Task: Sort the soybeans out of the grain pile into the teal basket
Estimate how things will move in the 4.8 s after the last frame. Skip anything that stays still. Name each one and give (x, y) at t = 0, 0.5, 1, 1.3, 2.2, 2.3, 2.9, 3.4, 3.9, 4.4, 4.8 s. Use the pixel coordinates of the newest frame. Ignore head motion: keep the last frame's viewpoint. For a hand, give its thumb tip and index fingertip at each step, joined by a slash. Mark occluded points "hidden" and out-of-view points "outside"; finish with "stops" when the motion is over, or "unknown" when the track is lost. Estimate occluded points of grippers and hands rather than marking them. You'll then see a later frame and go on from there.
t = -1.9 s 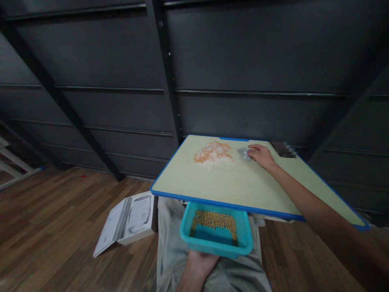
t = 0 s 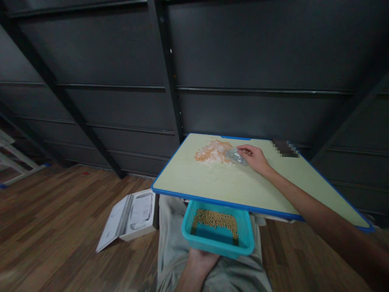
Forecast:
clear plastic protractor: (236, 157) (228, 158) (226, 161) (225, 161) (226, 162) (226, 163) (224, 165) (223, 167) (221, 170) (219, 188) (218, 194)
right hand: (240, 152)/(236, 150) (235, 155)/(230, 154) (233, 158)/(227, 156) (232, 159)/(227, 157) (232, 159)/(227, 157) (231, 160)/(226, 157) (229, 161)/(224, 159) (228, 163)/(223, 162) (226, 167)/(220, 165) (222, 185)/(217, 181) (221, 189)/(215, 185)

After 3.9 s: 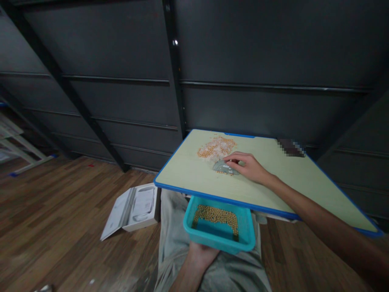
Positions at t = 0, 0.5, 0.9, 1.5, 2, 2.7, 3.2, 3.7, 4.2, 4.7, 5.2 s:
clear plastic protractor: (224, 167) (221, 184) (220, 190) (220, 161) (220, 152) (221, 153) (220, 155) (219, 155) stops
right hand: (229, 164)/(223, 162) (224, 182)/(220, 177) (223, 186)/(218, 182) (223, 159)/(215, 156) (224, 150)/(218, 148) (225, 150)/(220, 149) (224, 151)/(218, 151) (223, 151)/(217, 150) stops

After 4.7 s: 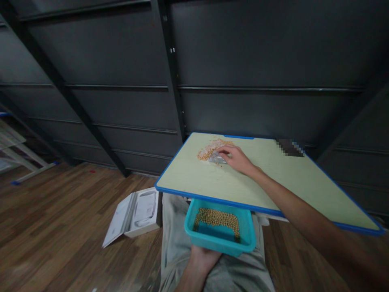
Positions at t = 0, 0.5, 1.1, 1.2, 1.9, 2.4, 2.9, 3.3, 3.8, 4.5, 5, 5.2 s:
teal plastic basket: (220, 226) (220, 226) (220, 227) (220, 227) (222, 226) (233, 229) (232, 229) (225, 229) stops
clear plastic protractor: (218, 157) (217, 158) (215, 162) (215, 164) (224, 170) (236, 184) (230, 189) (214, 170) (208, 162) (214, 157) (226, 150) (236, 144)
left hand: (208, 221)/(216, 214) (208, 220)/(216, 213) (208, 220)/(216, 212) (208, 220)/(215, 212) (209, 220)/(217, 211) (219, 223)/(225, 213) (217, 222)/(224, 213) (213, 221)/(222, 212) (212, 219)/(222, 212) (211, 221)/(221, 212) (210, 222)/(218, 213) (208, 223)/(217, 214)
right hand: (222, 154)/(216, 154) (221, 154)/(215, 154) (219, 158)/(213, 157) (218, 159)/(212, 158) (224, 167)/(219, 164) (237, 181)/(232, 177) (230, 185)/(224, 182) (215, 167)/(208, 165) (210, 158)/(204, 156) (217, 155)/(212, 154) (229, 146)/(223, 143) (240, 141)/(236, 138)

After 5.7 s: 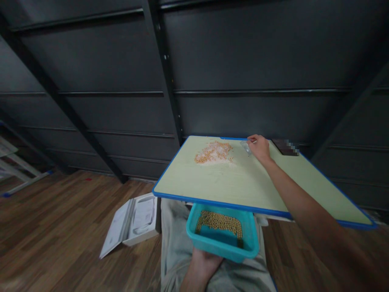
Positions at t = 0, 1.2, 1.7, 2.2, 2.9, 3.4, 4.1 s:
clear plastic protractor: (246, 147) (236, 158) (234, 159) (228, 156) (227, 158) (221, 161) (219, 161)
right hand: (250, 141)/(248, 138) (236, 154)/(232, 154) (234, 154)/(231, 154) (232, 152)/(228, 152) (228, 154)/(224, 153) (224, 157)/(217, 157) (221, 157)/(215, 157)

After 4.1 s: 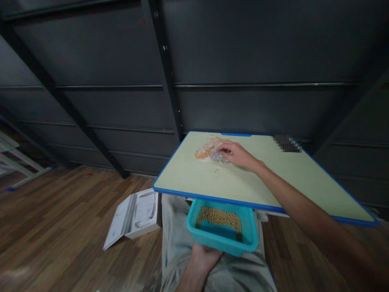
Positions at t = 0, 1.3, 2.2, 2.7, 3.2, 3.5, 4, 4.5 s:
teal plastic basket: (222, 226) (222, 226) (223, 225) (221, 225) (208, 222) (208, 221) (211, 222) (212, 223)
clear plastic protractor: (219, 157) (215, 163) (214, 168) (215, 171) (211, 188) (211, 186) (226, 163) (227, 167)
left hand: (211, 221)/(218, 211) (210, 219)/(217, 209) (210, 219)/(218, 211) (209, 219)/(217, 211) (200, 217)/(208, 208) (201, 218)/(207, 208) (205, 219)/(211, 208) (206, 219)/(212, 209)
right hand: (222, 152)/(215, 152) (217, 159)/(210, 159) (216, 163)/(209, 163) (214, 167)/(209, 166) (211, 184)/(205, 179) (208, 183)/(203, 179) (223, 160)/(219, 159) (224, 165)/(221, 164)

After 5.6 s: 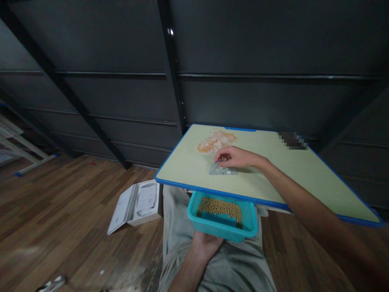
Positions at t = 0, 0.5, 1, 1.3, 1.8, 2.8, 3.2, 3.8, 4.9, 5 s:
teal plastic basket: (222, 216) (220, 216) (218, 216) (217, 216) (210, 216) stops
clear plastic protractor: (223, 169) (220, 151) (233, 143) (242, 140) (251, 141) (232, 137) (225, 141) (223, 142) (224, 144) (224, 145)
left hand: (212, 211)/(218, 202) (212, 212)/(218, 203) (210, 212)/(215, 202) (209, 212)/(215, 204) (203, 211)/(211, 205) (203, 212)/(210, 207) unknown
right hand: (220, 167)/(216, 165) (223, 149)/(216, 148) (237, 139)/(234, 137) (247, 138)/(244, 134) (255, 138)/(253, 135) (236, 135)/(234, 133) (231, 139)/(228, 138) (229, 141)/(225, 141) stops

